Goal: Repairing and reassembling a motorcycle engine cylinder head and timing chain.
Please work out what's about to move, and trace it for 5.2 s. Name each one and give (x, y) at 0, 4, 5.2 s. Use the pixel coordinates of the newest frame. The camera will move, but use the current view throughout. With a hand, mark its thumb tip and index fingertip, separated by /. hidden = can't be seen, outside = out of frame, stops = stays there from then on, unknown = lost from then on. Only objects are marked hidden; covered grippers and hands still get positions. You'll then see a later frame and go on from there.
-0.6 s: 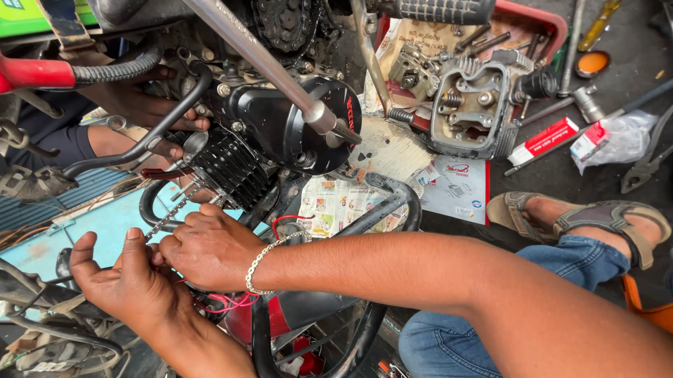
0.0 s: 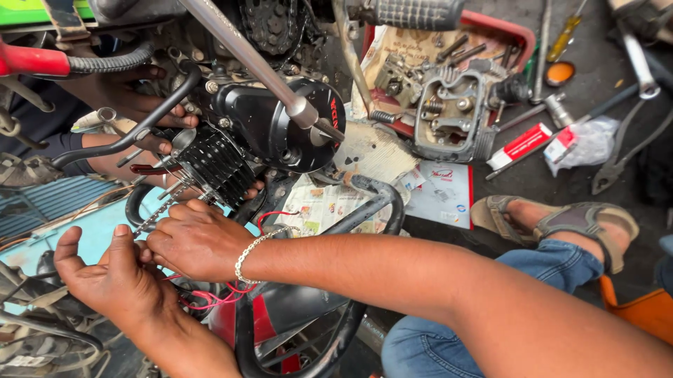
metal timing chain: (154, 217) (135, 171) hidden
left hand: (126, 232)/(81, 235) (113, 190)/(107, 183) (78, 171)/(77, 171)
right hand: (154, 262)/(160, 249) (455, 205)/(457, 195) (409, 246)/(396, 229)

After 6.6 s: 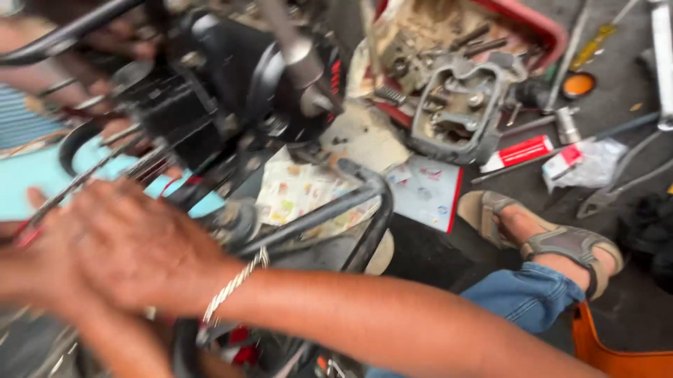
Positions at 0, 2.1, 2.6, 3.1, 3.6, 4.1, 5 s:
metal timing chain: hidden hidden hidden (83, 206) (80, 176) (62, 159) (83, 164)
right hand: (87, 253)/(62, 209) (100, 199)/(91, 183) (95, 190)/(94, 180) (100, 189)/(108, 185) (76, 198)/(91, 190) (77, 199)/(103, 194) (88, 204)/(124, 193)

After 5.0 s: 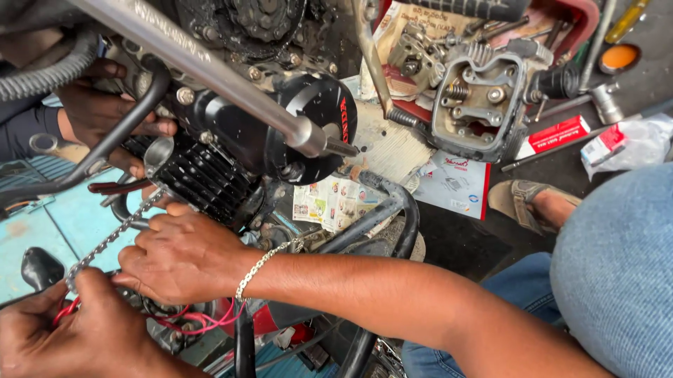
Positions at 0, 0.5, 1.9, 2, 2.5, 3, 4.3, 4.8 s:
right hand: (117, 287)/(146, 267) (111, 285)/(147, 268) (99, 278)/(139, 268) (102, 273)/(142, 265) (106, 260)/(142, 252) (109, 255)/(141, 248) (281, 267)/(296, 263) (300, 256)/(323, 258)

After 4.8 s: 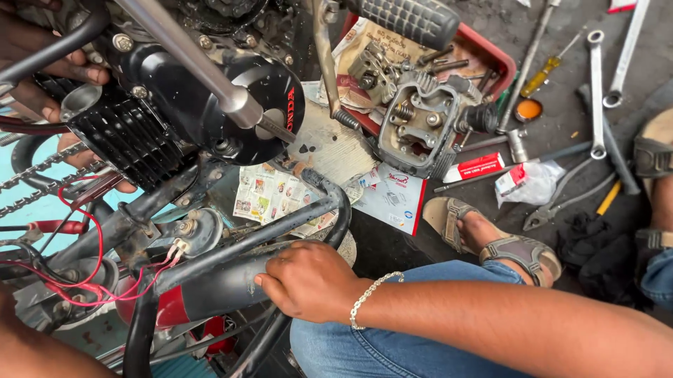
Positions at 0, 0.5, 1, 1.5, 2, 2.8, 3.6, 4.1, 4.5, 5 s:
metal timing chain: hidden (58, 170) (74, 170) (70, 177) outside outside hidden hidden hidden hidden
right hand: (261, 282)/(284, 284) (267, 279)/(288, 279) (209, 283)/(235, 274) outside (2, 252)/(7, 238) (1, 241)/(24, 216) (26, 228)/(46, 216) (29, 237)/(56, 226) (27, 240)/(52, 229) (23, 240)/(50, 227)

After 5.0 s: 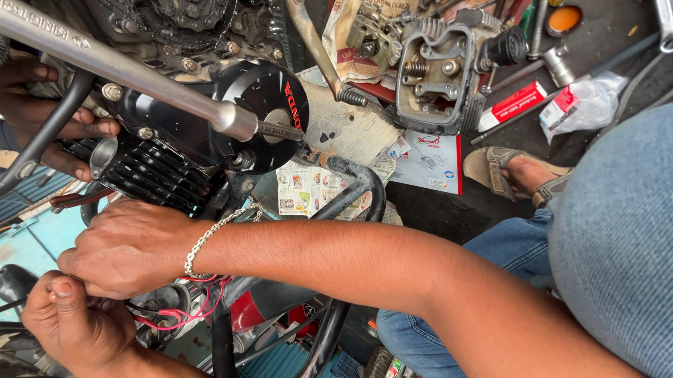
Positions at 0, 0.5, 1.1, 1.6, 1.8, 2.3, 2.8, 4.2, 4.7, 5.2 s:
left hand: (60, 293)/(93, 305) (64, 295)/(91, 306) (68, 298)/(95, 311) (71, 298)/(95, 307) (68, 296)/(101, 304) (4, 282)/(69, 290) (35, 272)/(79, 287) (41, 282)/(87, 285) stops
right hand: (79, 284)/(99, 266) (87, 288)/(100, 268) (88, 291)/(100, 269) (87, 288)/(100, 268) (90, 287)/(104, 267) (57, 262)/(80, 248) (70, 273)/(88, 264) (73, 279)/(87, 265) stops

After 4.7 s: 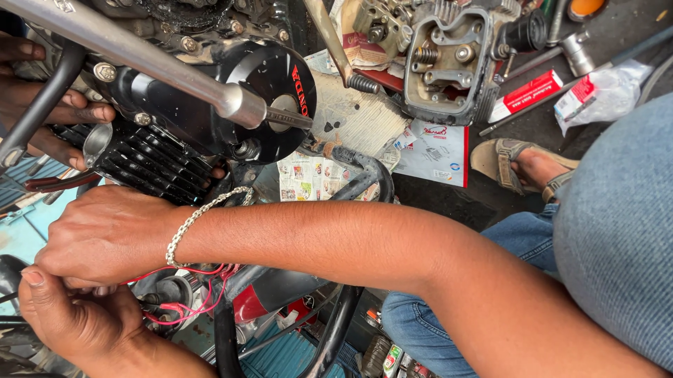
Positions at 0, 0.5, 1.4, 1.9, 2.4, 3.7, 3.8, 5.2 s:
left hand: (34, 283)/(82, 288) (32, 285)/(80, 290) (35, 286)/(82, 296) (14, 283)/(74, 288) outside (21, 240)/(5, 257) (23, 237)/(6, 255) (4, 220)/outside
right hand: (64, 280)/(80, 266) (64, 281)/(80, 264) (65, 280)/(79, 262) (61, 275)/(81, 259) (8, 315)/(11, 278) (270, 341)/(289, 318) (271, 339)/(288, 317) (280, 291)/(303, 260)

